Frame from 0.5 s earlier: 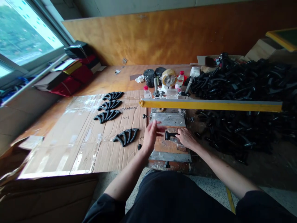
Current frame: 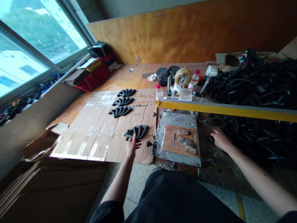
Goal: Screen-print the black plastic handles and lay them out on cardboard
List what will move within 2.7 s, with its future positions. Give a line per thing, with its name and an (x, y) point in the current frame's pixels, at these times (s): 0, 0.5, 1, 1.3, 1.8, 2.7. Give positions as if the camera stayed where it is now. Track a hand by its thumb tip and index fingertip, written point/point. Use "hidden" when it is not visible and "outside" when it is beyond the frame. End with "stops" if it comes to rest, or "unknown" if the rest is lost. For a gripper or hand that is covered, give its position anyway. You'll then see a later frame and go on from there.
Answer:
aluminium screen-printing frame: (218, 109) (218, 109) (218, 109) (218, 109) (218, 109) (192, 135)
bunch of four black plastic handles: (139, 131) (139, 131) (135, 130) (128, 129) (118, 122) (121, 126)
black plastic handle: (129, 134) (126, 137) (124, 137) (118, 135) (106, 125) (109, 129)
black plastic handle: (212, 139) (183, 136) stops
left hand: (136, 135)/(139, 139) (130, 136)/(125, 141) (144, 136)/(138, 133) (138, 137)/(134, 133) (123, 130)/(119, 124) (159, 121)/(166, 121)
right hand: (215, 138)/(208, 136) (182, 135)/(184, 137) (159, 136)/(158, 137) (135, 140)/(137, 137) (134, 141)/(132, 137) (217, 121)/(212, 119)

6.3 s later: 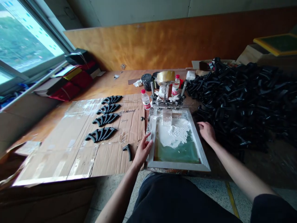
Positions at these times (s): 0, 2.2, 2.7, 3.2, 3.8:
aluminium screen-printing frame: (176, 139) (190, 107) (190, 107) (179, 136) (172, 136)
ink-covered squeegee: (167, 116) (167, 116) (167, 116) (167, 116) (170, 138)
black plastic handle: hidden (192, 120) (173, 133) hidden hidden
right hand: (195, 122)/(194, 119) (191, 123)/(190, 117) (180, 134)/(174, 130) (196, 119)/(192, 117) (174, 140)/(170, 142)

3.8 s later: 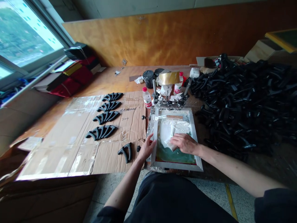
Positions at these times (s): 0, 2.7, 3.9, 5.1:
aluminium screen-printing frame: (174, 138) (180, 138) (178, 139) (199, 108)
ink-covered squeegee: (174, 142) (170, 116) (170, 118) (171, 96)
left hand: (155, 140)/(154, 135) (150, 135)/(154, 133) (154, 138)/(153, 133) unknown
right hand: (176, 141)/(172, 143) (198, 120)/(195, 117) (172, 118)/(169, 110) (220, 141)/(218, 139)

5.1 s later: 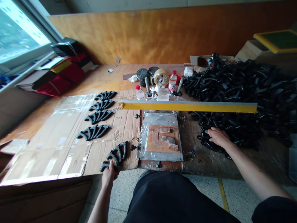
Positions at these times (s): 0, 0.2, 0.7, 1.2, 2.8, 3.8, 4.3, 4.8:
aluminium screen-printing frame: (186, 106) (186, 106) (186, 106) (169, 137) (186, 107) (186, 107) (186, 107) (170, 137)
black plastic handle: (207, 133) (201, 127) (160, 135) hidden (163, 135) (104, 159) stops
black plastic handle: hidden hidden hidden hidden hidden (180, 127) (162, 135) hidden
right hand: (211, 138)/(209, 136) (203, 131)/(199, 128) (161, 139)/(157, 133) (191, 117)/(189, 113) (167, 135)/(170, 135) (183, 129)/(181, 126) (163, 136)/(158, 133) (186, 120)/(183, 117)

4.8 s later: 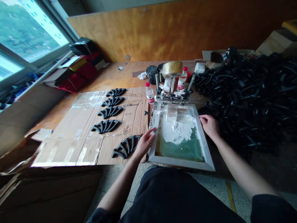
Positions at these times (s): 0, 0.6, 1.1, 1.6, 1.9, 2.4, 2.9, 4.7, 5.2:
aluminium screen-printing frame: (179, 134) (176, 133) (178, 134) (210, 104) (197, 100) stops
ink-covered squeegee: (172, 113) (175, 137) (173, 118) (177, 91) stops
black plastic handle: (139, 139) (139, 139) (139, 139) (139, 139) (139, 139) (135, 138) (111, 140) (110, 142) (110, 142)
black plastic handle: (133, 143) (133, 143) (133, 143) (133, 143) (133, 143) (130, 140) (106, 140) (105, 142) (105, 142)
black plastic handle: (128, 146) (128, 146) (128, 146) (128, 146) (128, 146) (124, 143) (101, 140) (100, 143) (100, 143)
black plastic handle: (123, 149) (123, 149) (123, 149) (123, 149) (123, 149) (119, 147) (95, 142) (95, 145) (95, 145)
black plastic handle: (117, 153) (117, 153) (117, 153) (117, 153) (117, 153) (113, 153) (87, 145) stops
black plastic handle: hidden hidden hidden (174, 132) (174, 132) (174, 132) (174, 132) (135, 133) (136, 135)
black plastic handle: hidden hidden hidden hidden hidden hidden hidden (193, 129) (170, 132)
left hand: (155, 133)/(155, 129) (156, 137)/(155, 132) (156, 137)/(155, 130) (144, 101)/(155, 102) (143, 124)/(144, 120) (136, 151)/(131, 144) (108, 150)/(107, 144) (138, 136)/(134, 136) (142, 114)/(141, 116)
right hand: (197, 118)/(193, 115) (178, 138)/(175, 140) (171, 123)/(168, 115) (204, 115)/(203, 115) (161, 143)/(159, 144) (133, 146)/(137, 144) (116, 158)/(113, 152) (191, 131)/(192, 128) (170, 132)/(168, 129)

